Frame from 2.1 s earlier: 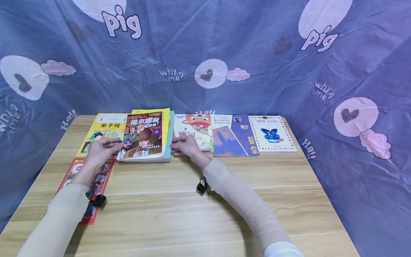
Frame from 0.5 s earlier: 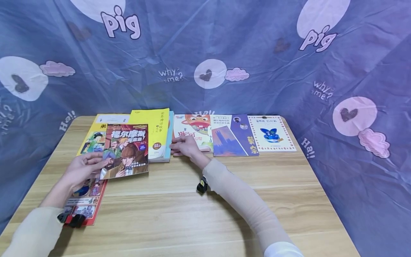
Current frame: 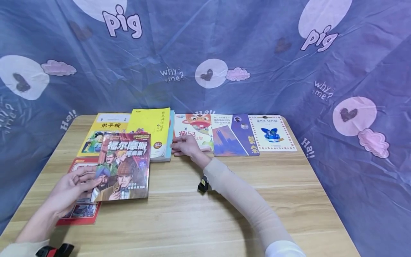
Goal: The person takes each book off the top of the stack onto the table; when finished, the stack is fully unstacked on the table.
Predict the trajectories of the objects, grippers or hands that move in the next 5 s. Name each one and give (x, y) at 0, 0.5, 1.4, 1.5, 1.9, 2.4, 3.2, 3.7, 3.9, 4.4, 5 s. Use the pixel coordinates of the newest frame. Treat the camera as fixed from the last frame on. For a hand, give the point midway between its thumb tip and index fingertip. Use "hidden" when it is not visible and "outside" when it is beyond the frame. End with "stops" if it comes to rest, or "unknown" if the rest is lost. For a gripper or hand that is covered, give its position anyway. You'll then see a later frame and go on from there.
dark Sherlock Holmes book: (123, 166) (127, 177) (135, 194) stops
yellow world myths book: (148, 131) (148, 131) (148, 131) (148, 131) (148, 131) (148, 131) (148, 131) (141, 134) (142, 134) (143, 132) (157, 134)
right hand: (173, 144) (173, 144) (173, 144) (173, 144) (173, 144) (173, 144) (173, 143) (169, 138) (167, 137) (165, 136) (181, 135)

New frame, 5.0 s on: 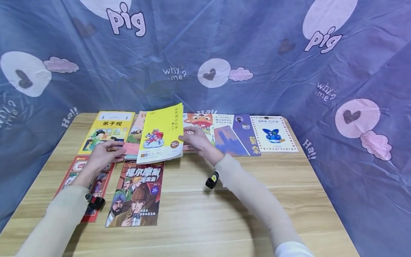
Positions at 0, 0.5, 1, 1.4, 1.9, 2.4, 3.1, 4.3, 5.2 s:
yellow world myths book: (161, 133) (178, 138) (192, 154) (198, 171) (196, 187) (194, 187) stops
pink Journey to the West book: (135, 134) (135, 134) (135, 134) (135, 134) (135, 134) (135, 134) (135, 134) (135, 134) (152, 134)
right hand: (183, 134) (201, 141) (215, 158) (222, 175) (220, 191) (217, 193) (221, 185) (176, 141) (174, 140)

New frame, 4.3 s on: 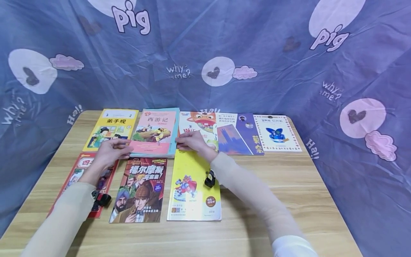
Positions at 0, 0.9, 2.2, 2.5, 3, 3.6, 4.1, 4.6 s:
pink Journey to the West book: (153, 132) (156, 132) (189, 139) (209, 143) (242, 159) (245, 183) (241, 184) (240, 184)
right hand: (179, 139) (177, 138) (212, 143) (231, 149) (267, 167) (270, 189) (264, 192) (265, 189)

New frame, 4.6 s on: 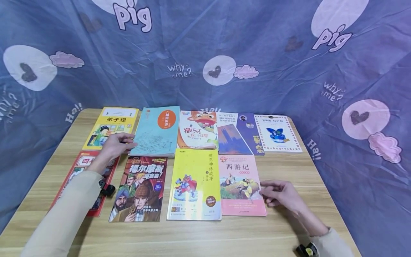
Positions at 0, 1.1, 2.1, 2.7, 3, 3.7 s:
teal book with orange oval: (156, 131) (156, 131) (156, 131) (161, 131) (166, 133) (187, 136)
right hand: (266, 189) (207, 139) (177, 140) (182, 138) (187, 138) (211, 140)

